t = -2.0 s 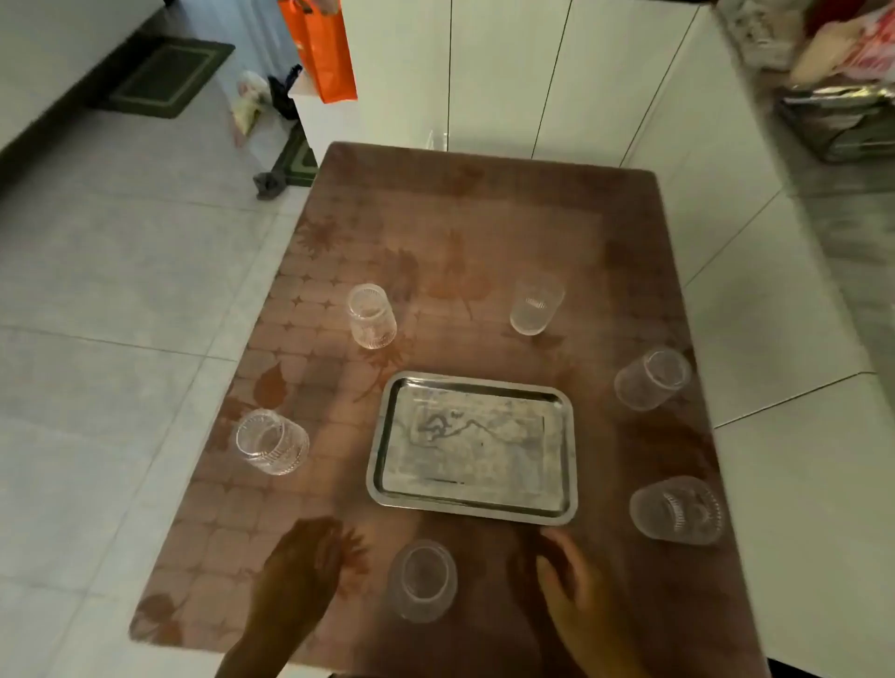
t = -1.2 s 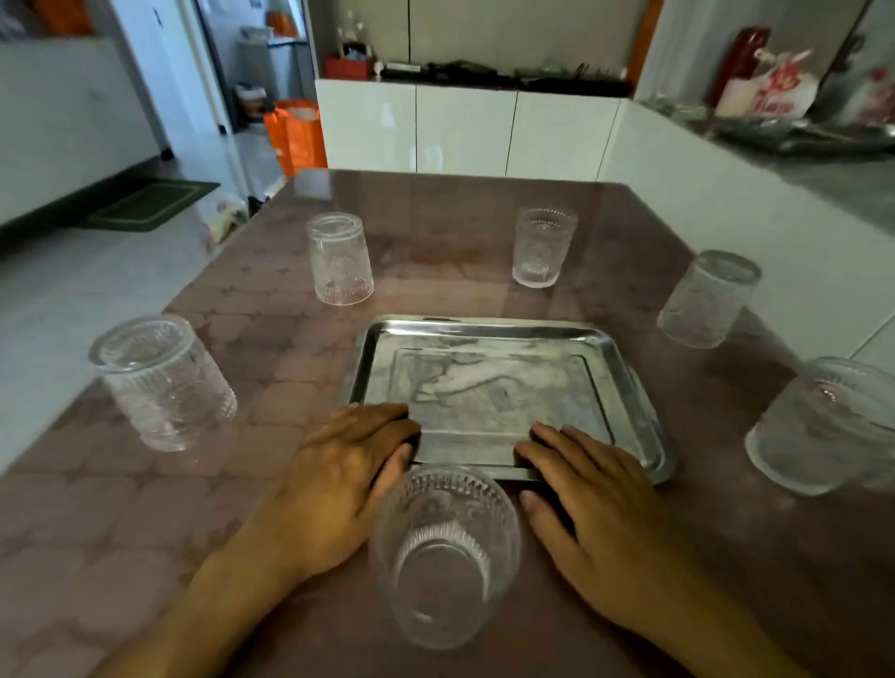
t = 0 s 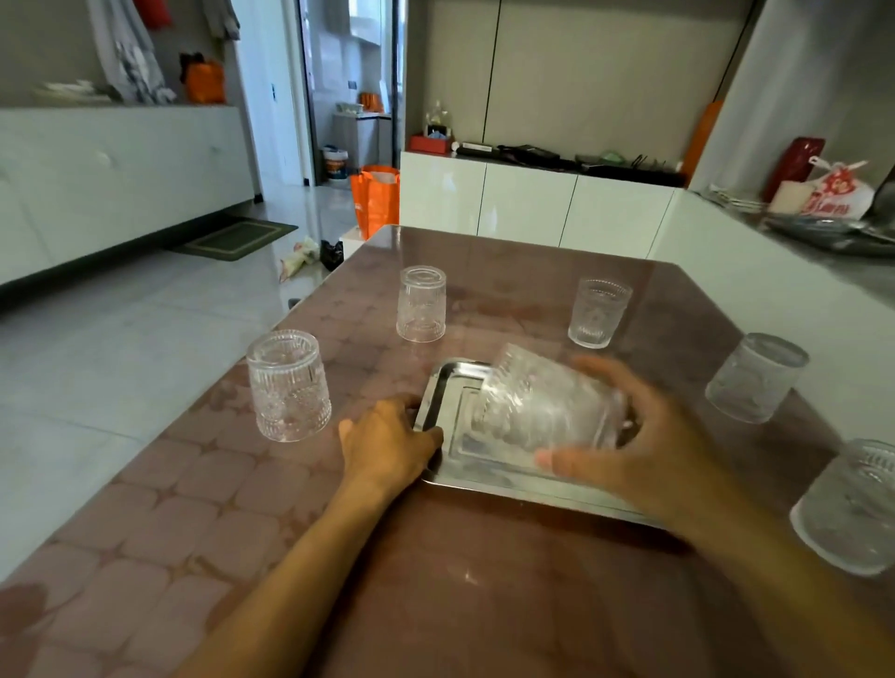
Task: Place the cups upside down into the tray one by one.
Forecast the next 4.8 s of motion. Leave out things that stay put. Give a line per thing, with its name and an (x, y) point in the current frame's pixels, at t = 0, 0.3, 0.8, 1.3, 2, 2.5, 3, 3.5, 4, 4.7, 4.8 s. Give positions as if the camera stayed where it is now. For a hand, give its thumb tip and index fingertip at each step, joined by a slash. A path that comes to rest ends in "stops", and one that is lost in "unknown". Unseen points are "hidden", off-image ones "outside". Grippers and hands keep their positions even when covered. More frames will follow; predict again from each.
clear ribbed glass cup: (548, 407) (492, 355) (475, 368) (481, 362) stops
clear ribbed glass cup: (289, 384) (289, 384) (289, 384) (289, 384) (472, 397) (564, 383) (542, 379) stops
clear ribbed glass cup: (853, 507) (853, 507) (853, 507) (853, 507) (853, 507) (853, 507) (853, 507) (853, 507) (864, 500) (643, 392) (621, 395)
left hand: (437, 418)/(429, 399) (438, 416)/(425, 394) (436, 417)/(428, 396) (359, 373)/(313, 312) (512, 459)/(495, 356) (433, 407)/(422, 424) (427, 406)/(422, 423) (509, 430)/(494, 406) (510, 451)/(506, 459) (435, 416)/(427, 441) (432, 418)/(423, 442)
right hand: (533, 472)/(557, 367) (477, 371)/(511, 320) (456, 391)/(484, 337) (488, 415)/(514, 356) (444, 456)/(473, 371) (537, 391)/(571, 349) (518, 395)/(562, 353) (732, 464)/(784, 419) (804, 520)/(877, 491) (622, 388)/(649, 348) (602, 391)/(628, 352)

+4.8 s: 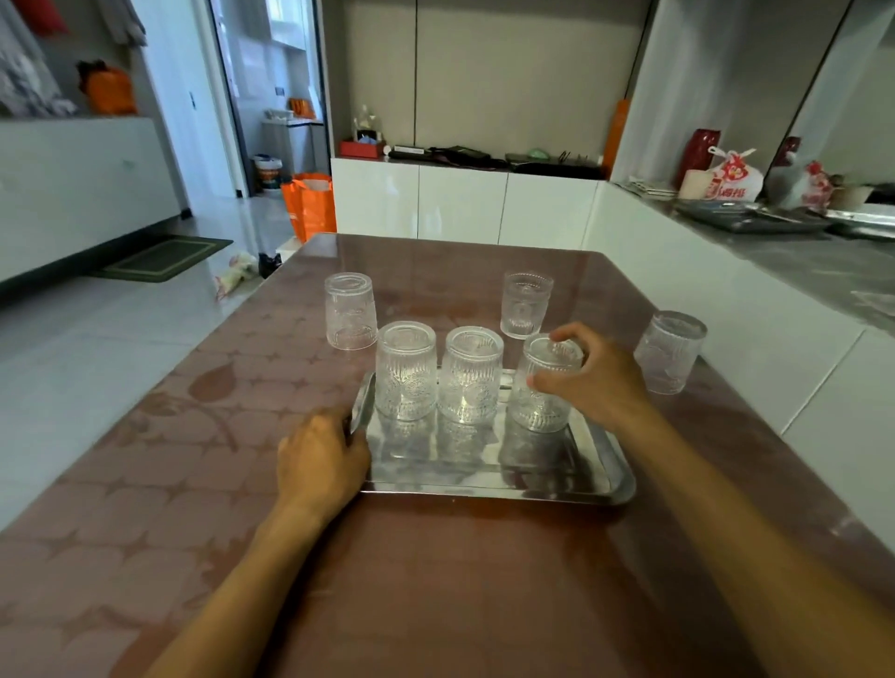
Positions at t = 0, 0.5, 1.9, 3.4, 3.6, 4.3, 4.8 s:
clear ribbed glass cup: (668, 351) (668, 351) (518, 368) (403, 415) stops
clear ribbed glass cup: (351, 310) (351, 310) (351, 310) (356, 310) (357, 272) (499, 350) (481, 425)
left hand: (363, 424)/(356, 450) (361, 422)/(366, 438) (349, 426)/(370, 409) (378, 324)/(350, 296) (382, 284)/(345, 249) (446, 373)/(435, 323) (401, 420)/(401, 395)
right hand: (526, 380)/(547, 340) (524, 385)/(553, 331) (480, 408)/(514, 336) (425, 469)/(452, 392) (443, 448)/(460, 389) (464, 366)/(498, 303) (448, 429)/(477, 376)

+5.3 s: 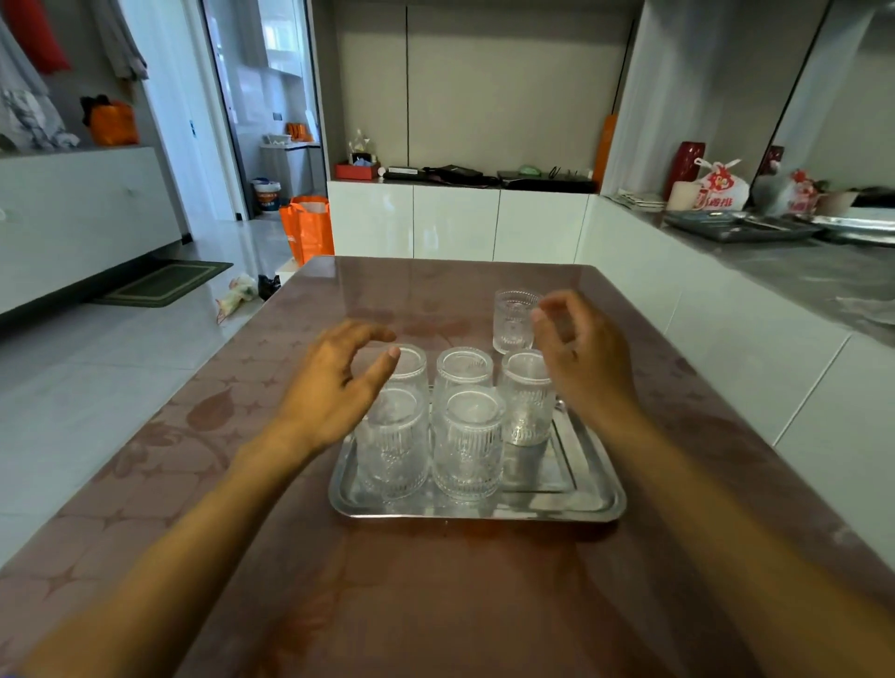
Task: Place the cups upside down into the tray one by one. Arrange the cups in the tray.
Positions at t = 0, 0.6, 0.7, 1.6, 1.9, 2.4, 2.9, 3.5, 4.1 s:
clear ribbed glass cup: (527, 396) (527, 396) (527, 396) (527, 396) (527, 396) (527, 396) (527, 396) (524, 375) (526, 374)
clear ribbed glass cup: (515, 322) (514, 322) (526, 306) (560, 368) (591, 414) (537, 447) stops
left hand: (398, 348)/(399, 340) (405, 341)/(406, 335) (408, 336)/(409, 323) (596, 442)/(561, 320) (413, 395)/(430, 356) (385, 416)/(388, 411) (342, 473)/(367, 409) (357, 483)/(379, 405) (338, 426)/(364, 361)
right hand: (537, 311)/(537, 303) (526, 321)/(527, 320) (539, 308)/(541, 306) (596, 360)/(521, 390) (582, 382)/(596, 356) (507, 444)/(534, 396) (581, 485)/(562, 402) (561, 483)/(544, 394) (568, 416)/(560, 366)

